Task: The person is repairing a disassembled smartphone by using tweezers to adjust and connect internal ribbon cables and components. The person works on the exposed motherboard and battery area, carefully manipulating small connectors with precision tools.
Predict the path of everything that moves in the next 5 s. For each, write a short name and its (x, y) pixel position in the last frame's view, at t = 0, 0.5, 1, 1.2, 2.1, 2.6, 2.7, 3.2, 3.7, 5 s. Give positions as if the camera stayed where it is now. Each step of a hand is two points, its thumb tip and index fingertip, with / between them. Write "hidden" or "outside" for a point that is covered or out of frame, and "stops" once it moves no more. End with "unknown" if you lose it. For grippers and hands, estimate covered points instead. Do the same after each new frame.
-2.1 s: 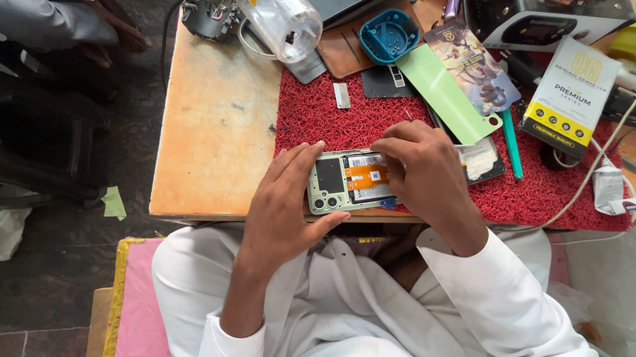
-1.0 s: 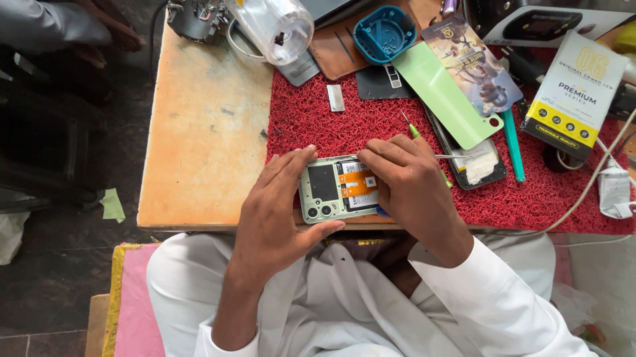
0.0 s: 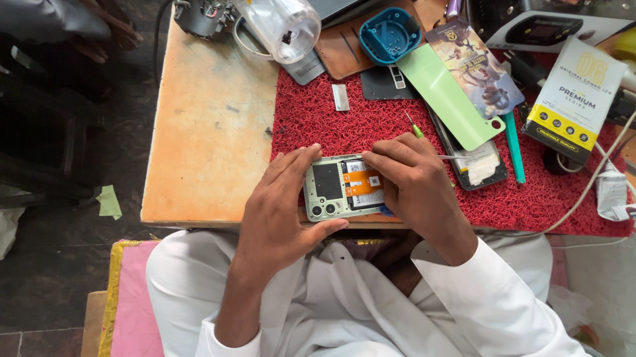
metal tweezers: (409, 156) (411, 155) (409, 158) (409, 155) (414, 150) (404, 160) (401, 172) (389, 205) (401, 194) (403, 160)
left hand: (345, 229)/(314, 146) (344, 228)/(314, 146) (341, 228)/(313, 147) (339, 228)/(311, 148) (344, 229)/(312, 148) (343, 228)/(309, 150) (345, 219)/(312, 147) (338, 204)/(331, 164) (327, 193)/(321, 156) (314, 168)/(304, 140)
right hand: (386, 175)/(365, 153) (385, 172)/(367, 152) (381, 172)/(365, 156) (379, 170)/(364, 155) (376, 160)/(365, 147) (377, 168)/(377, 142) (377, 180)/(376, 159) (380, 217)/(368, 197) (393, 202)/(385, 185) (409, 165)/(398, 151)

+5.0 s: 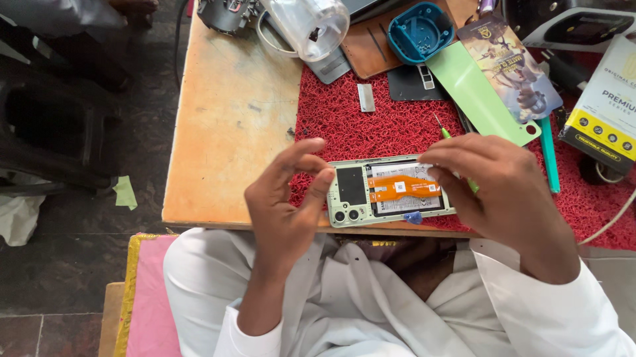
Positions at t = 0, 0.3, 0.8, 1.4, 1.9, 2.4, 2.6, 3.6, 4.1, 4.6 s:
metal tweezers: (429, 166) (429, 161) (427, 159) (422, 162) (429, 159) (422, 158) (428, 160) (428, 160) (446, 157) (469, 180)
left hand: (334, 173)/(324, 143) (362, 198)/(339, 143) (366, 235)/(341, 144) (367, 237)/(350, 139) (371, 238)/(345, 139) (372, 236)/(346, 138) (372, 234)/(348, 137) (378, 225)/(350, 139) (380, 161)/(392, 115) (354, 159)/(350, 123)
right hand: (435, 172)/(425, 157) (432, 164)/(433, 154) (433, 161)/(434, 154) (422, 165)/(423, 157) (433, 164)/(435, 157) (428, 164)/(426, 156) (430, 164)/(427, 158) (423, 162)/(426, 160) (441, 165)/(441, 151) (466, 179)/(468, 169)

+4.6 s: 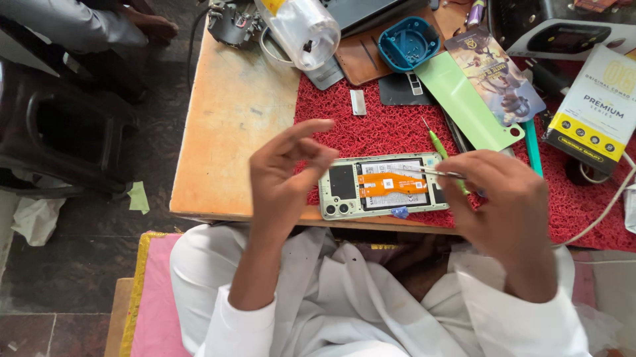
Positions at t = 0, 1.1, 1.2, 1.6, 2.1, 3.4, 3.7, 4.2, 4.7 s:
metal tweezers: (442, 174) (451, 163) (448, 165) (446, 160) (451, 161) (435, 174) (434, 172) (446, 169) (429, 172)
left hand: (335, 154)/(331, 122) (356, 224)/(336, 154) (357, 222)/(338, 150) (352, 223)/(334, 153) (355, 224)/(333, 149) (351, 219)/(333, 148) stops
right hand: (440, 173)/(440, 163) (440, 162)/(444, 152) (439, 166)/(443, 156) (440, 161)/(444, 153) (442, 160)/(443, 153) (427, 164)/(430, 164) (425, 162)/(428, 163) (430, 162)/(437, 153) (421, 170)/(424, 161)

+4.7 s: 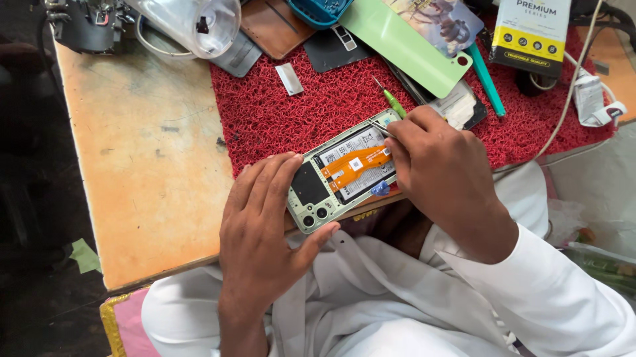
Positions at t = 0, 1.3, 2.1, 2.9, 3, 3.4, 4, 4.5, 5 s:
right hand: (390, 142)/(391, 131) (389, 134)/(387, 125) (393, 138)/(388, 124) (390, 131)/(389, 123) (387, 129)/(388, 125) (404, 135)/(402, 130) (387, 133)/(388, 119) (386, 133)/(386, 124) (391, 124)/(392, 123)

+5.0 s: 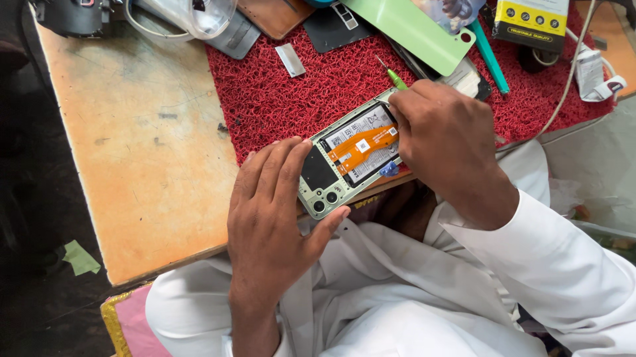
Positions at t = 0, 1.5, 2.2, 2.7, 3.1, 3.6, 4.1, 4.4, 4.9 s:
metal tweezers: (402, 113) (419, 105) (418, 110) (432, 201) (470, 234) (490, 218) (473, 224) (435, 129) (396, 132)
opened green smartphone with exposed battery: (356, 152) (359, 153) (358, 155) (373, 152) (373, 152) (373, 152) (373, 152) (373, 152) (369, 168)
left hand: (346, 208)/(301, 143) (345, 208)/(301, 142) (344, 210)/(302, 146) (351, 207)/(330, 170) (425, 251)/(430, 211) (380, 239)/(386, 231) (409, 240)/(397, 219) (296, 202)/(272, 177) (365, 233)/(302, 168)
right hand: (395, 107)/(395, 107) (405, 103)/(403, 97) (391, 117)/(395, 104) (421, 214)/(414, 195) (442, 251)/(438, 228) (472, 229)/(465, 210) (442, 240)/(435, 222) (424, 142)/(407, 132) (391, 147)/(384, 130)

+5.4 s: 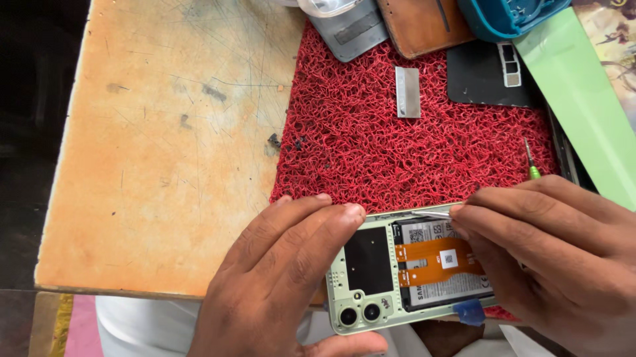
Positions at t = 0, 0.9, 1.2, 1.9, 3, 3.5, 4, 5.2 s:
metal tweezers: (482, 220) (477, 216) (481, 216) (492, 234) (463, 252) (463, 256) (465, 263) (460, 262)
opened green smartphone with exposed battery: (433, 265) (433, 262) (435, 264) (429, 286) (421, 277) (424, 280) (422, 281) (422, 293)
left hand: (391, 346)/(345, 215) (391, 342)/(348, 208) (393, 343)/(350, 208) outside/(343, 206) (380, 348)/(339, 199) (380, 349)/(336, 196) (377, 354)/(336, 200) (379, 354)/(334, 216)
right hand: (465, 227)/(464, 204) (461, 226)/(465, 204) (460, 227)/(466, 203) (466, 229)/(476, 214) (449, 234)/(449, 216) (455, 243)/(456, 225) (443, 247)/(450, 226) (439, 249)/(443, 226)

